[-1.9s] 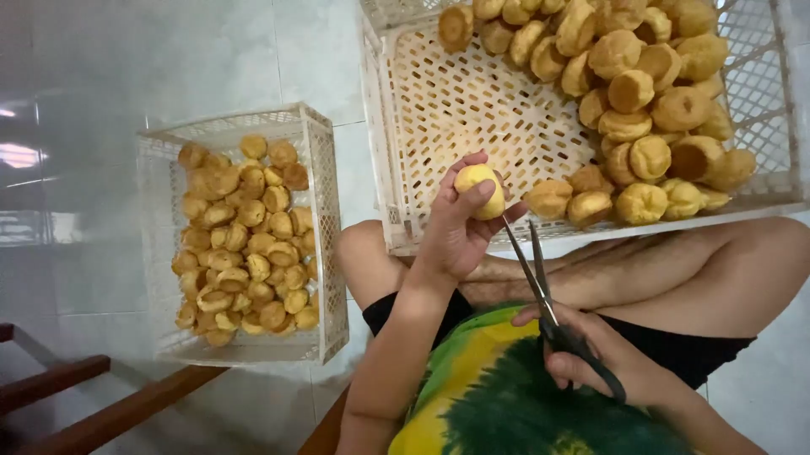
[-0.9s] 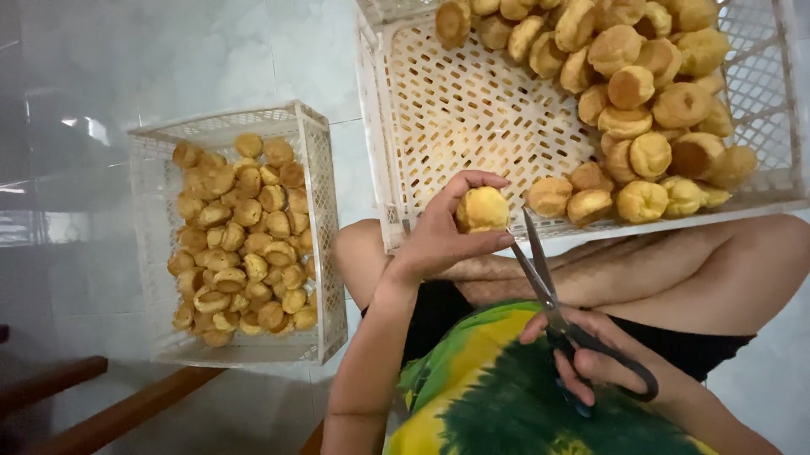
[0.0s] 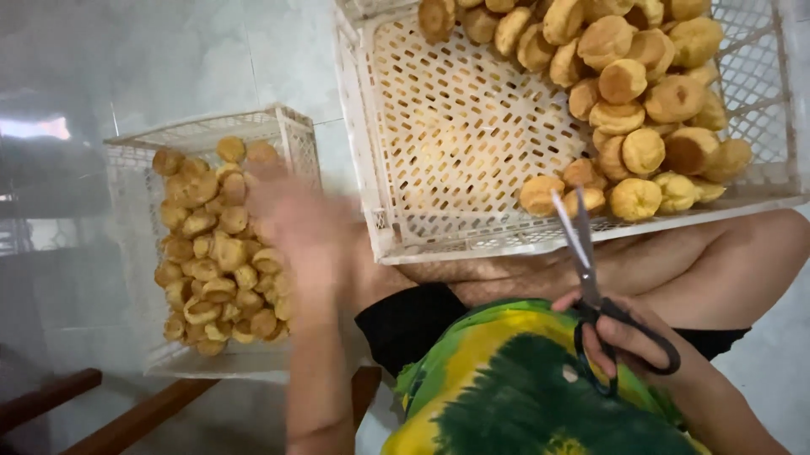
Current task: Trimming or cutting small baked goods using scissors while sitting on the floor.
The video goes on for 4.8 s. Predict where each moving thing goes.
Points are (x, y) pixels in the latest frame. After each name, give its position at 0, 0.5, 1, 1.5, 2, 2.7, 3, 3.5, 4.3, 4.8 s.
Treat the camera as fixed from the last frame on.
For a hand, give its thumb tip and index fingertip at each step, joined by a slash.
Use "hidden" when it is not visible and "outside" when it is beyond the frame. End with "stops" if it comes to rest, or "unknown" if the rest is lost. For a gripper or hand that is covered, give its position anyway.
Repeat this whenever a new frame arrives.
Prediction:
black-handled scissors: (590, 291) (588, 298) (539, 305) (535, 292) (550, 302) (588, 295) (556, 300) (561, 299) (546, 294) (538, 287)
golden puff pastry: (540, 195) (533, 169) (461, 184) (488, 207) (495, 219) hidden hidden hidden hidden hidden
golden puff pastry: (583, 202) (583, 202) (583, 202) (583, 202) (583, 202) (583, 202) (583, 202) (498, 157) (488, 189) (504, 202)
left hand: (310, 205)/(306, 202) (540, 199)/(536, 149) (465, 168)/(465, 140) (498, 198)/(495, 165) (515, 248)/(521, 201) (300, 212)/(248, 201) (476, 155)/(471, 107) (505, 154)/(507, 143) (488, 159)/(499, 153) (497, 180)/(507, 172)
right hand: (605, 320)/(556, 304) (585, 335)/(557, 305) (540, 350)/(507, 313) (525, 328)/(510, 302) (561, 337)/(518, 313) (596, 323)/(559, 312) (553, 334)/(528, 312) (558, 338)/(527, 303) (542, 327)/(512, 298) (530, 319)/(514, 301)

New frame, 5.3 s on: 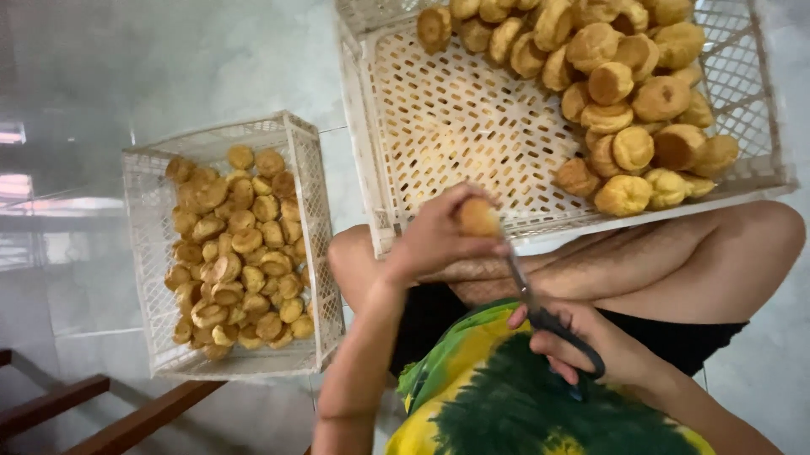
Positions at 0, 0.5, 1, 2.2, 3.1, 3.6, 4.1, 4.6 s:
black-handled scissors: (532, 306) (602, 289) (619, 289) (540, 303) (573, 294) (573, 278) (532, 282) (532, 295)
golden puff pastry: (632, 148) (632, 148) (587, 150) (485, 209) hidden hidden hidden hidden
golden puff pastry: (434, 29) (434, 29) (434, 29) (434, 29) (434, 29) (427, 51) (463, 157) (469, 171)
left hand: (502, 254)/(494, 209) (567, 169)/(585, 145) (592, 175)/(577, 120) (503, 226)/(497, 180) (312, 204)/(254, 189) (443, 68)/(422, 37) (460, 156)/(461, 121) (465, 168)/(469, 134)
right hand: (533, 340)/(513, 324) (598, 319)/(570, 297) (603, 328)/(585, 301) (532, 346)/(518, 319) (581, 320)/(545, 306) (569, 320)/(545, 295) (529, 328)/(516, 312) (529, 344)/(502, 307)

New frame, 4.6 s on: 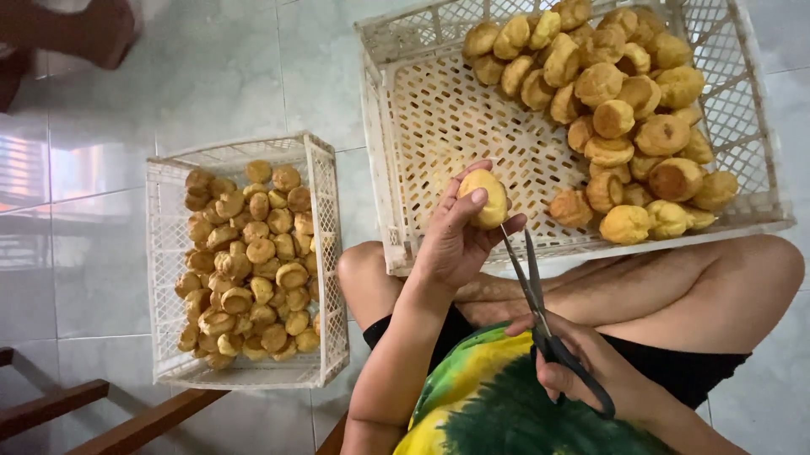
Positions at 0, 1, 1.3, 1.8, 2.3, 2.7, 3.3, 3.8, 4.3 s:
black-handled scissors: (540, 322) (548, 329) (547, 331) (583, 331) (574, 317) (598, 308) (538, 320) (544, 321) (552, 334)
golden puff pastry: (483, 198) (504, 251) (500, 250) (415, 223) hidden hidden hidden hidden hidden
golden puff pastry: (613, 118) (613, 118) (613, 118) (613, 118) (613, 118) (562, 145) (486, 203) (505, 233) (506, 254)
left hand: (480, 196)/(484, 163) (511, 287)/(530, 232) (504, 286)/(527, 231) (428, 245)/(437, 206) (596, 158)/(575, 105) (558, 164)/(558, 115) (485, 197)/(486, 168) (510, 233)/(510, 201) (524, 279)/(525, 231)
right hand: (537, 371)/(510, 332) (569, 364)/(516, 343) (562, 362)/(519, 349) (608, 361)/(559, 352) (569, 351)/(546, 331) (588, 340)/(568, 316) (535, 363)/(513, 335) (531, 354)/(521, 333) (565, 371)/(525, 350)

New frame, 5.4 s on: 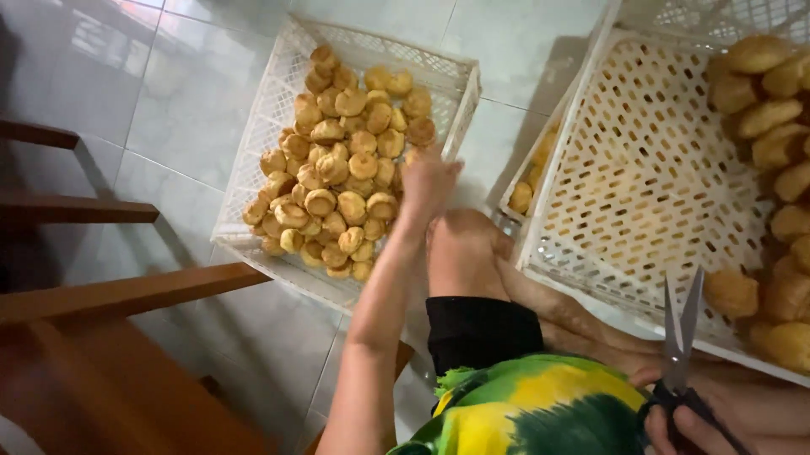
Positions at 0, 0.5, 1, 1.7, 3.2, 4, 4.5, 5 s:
black-handled scissors: (675, 377) (679, 387) (684, 364) (722, 358) (652, 392) (689, 428) (666, 421) (724, 413)
small white plastic crate of pastries: (344, 168) (354, 158) (387, 152) (384, 168) stops
golden puff pastry: hidden hidden hidden (741, 102) (670, 283) (668, 299) (668, 313) hidden
left hand: (461, 166)/(443, 171) (441, 186)/(440, 176) (533, 117)/(520, 89) (738, 124)/(736, 77) (667, 311)/(683, 247) (641, 341)/(720, 278) (629, 342)/(738, 286) (519, 130)/(451, 128)
right hand: (680, 411)/(635, 380) (670, 407)/(632, 378) (681, 398)/(646, 368) (697, 386)/(678, 355) (627, 430)/(614, 394) outside/(627, 437) outside/(630, 447) (730, 446)/(675, 416)

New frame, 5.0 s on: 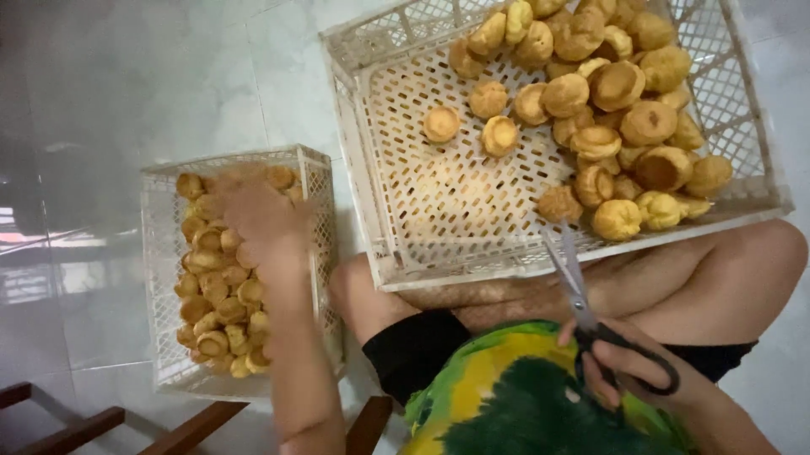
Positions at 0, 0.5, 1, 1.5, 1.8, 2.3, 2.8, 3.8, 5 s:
black-handled scissors: (583, 316) (570, 316) (534, 325) (529, 321) (529, 325) (532, 328) (582, 307) (534, 315) (527, 321)
golden puff pastry: (440, 124) (477, 158) (458, 209) (478, 247) (473, 240) (481, 257) hidden hidden hidden
golden puff pastry: (499, 135) (499, 135) (499, 135) (499, 135) (499, 135) (499, 135) (499, 135) (473, 200) (482, 229)
left hand: (326, 185)/(277, 210) (475, 157)/(475, 126) (467, 195)/(464, 163) (494, 239)/(491, 203) (494, 238)/(487, 196) (503, 291)/(505, 227) (297, 220)/(252, 219) (471, 199)/(468, 164) (482, 235)/(476, 195)
right hand: (596, 342)/(560, 339) (570, 356)/(545, 336) (534, 365)/(501, 328) (526, 364)/(500, 322) (526, 361)/(507, 339) (539, 368)/(507, 345) (589, 333)/(550, 323) (531, 359)/(507, 327) (519, 359)/(507, 336)

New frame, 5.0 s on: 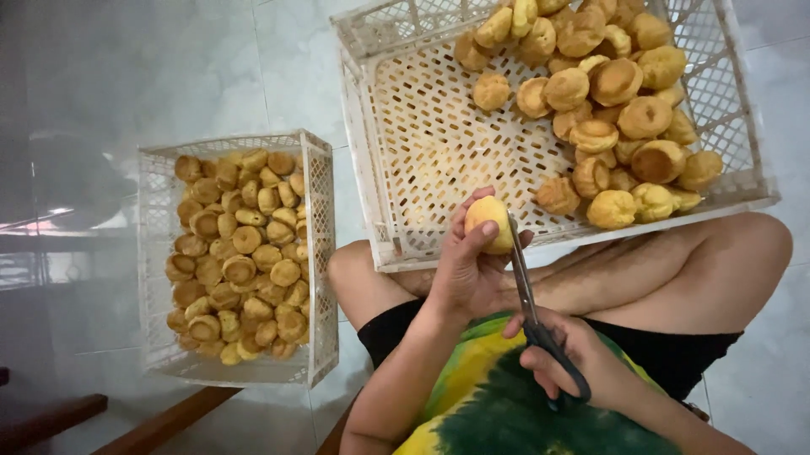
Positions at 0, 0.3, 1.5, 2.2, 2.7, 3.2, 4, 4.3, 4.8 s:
black-handled scissors: (530, 318) (538, 320) (573, 308) (522, 321) (522, 329) (520, 325) (532, 327) (539, 327) (558, 321)
golden puff pastry: (491, 91) (491, 91) (504, 99) (458, 198) (455, 206) (480, 235) (478, 244) (403, 230) hidden
golden puff pastry: (494, 27) (494, 27) (494, 27) (494, 27) (494, 27) (494, 27) (494, 27) (494, 27) (494, 139)
left hand: (490, 230)/(485, 191) (499, 258)/(492, 200) (506, 109)/(493, 74) (432, 178)/(451, 159) (421, 181)/(450, 172) (458, 216)/(473, 201) (491, 269)/(500, 227) (425, 248)/(425, 219) (495, 150)/(500, 143)
right hand: (522, 356)/(510, 333) (549, 362)/(511, 335) (564, 342)/(541, 320) (517, 356)/(497, 329) (516, 366)/(496, 336) (513, 362)/(493, 329) (537, 360)/(506, 344) (542, 366)/(515, 351) (546, 354)/(529, 333)

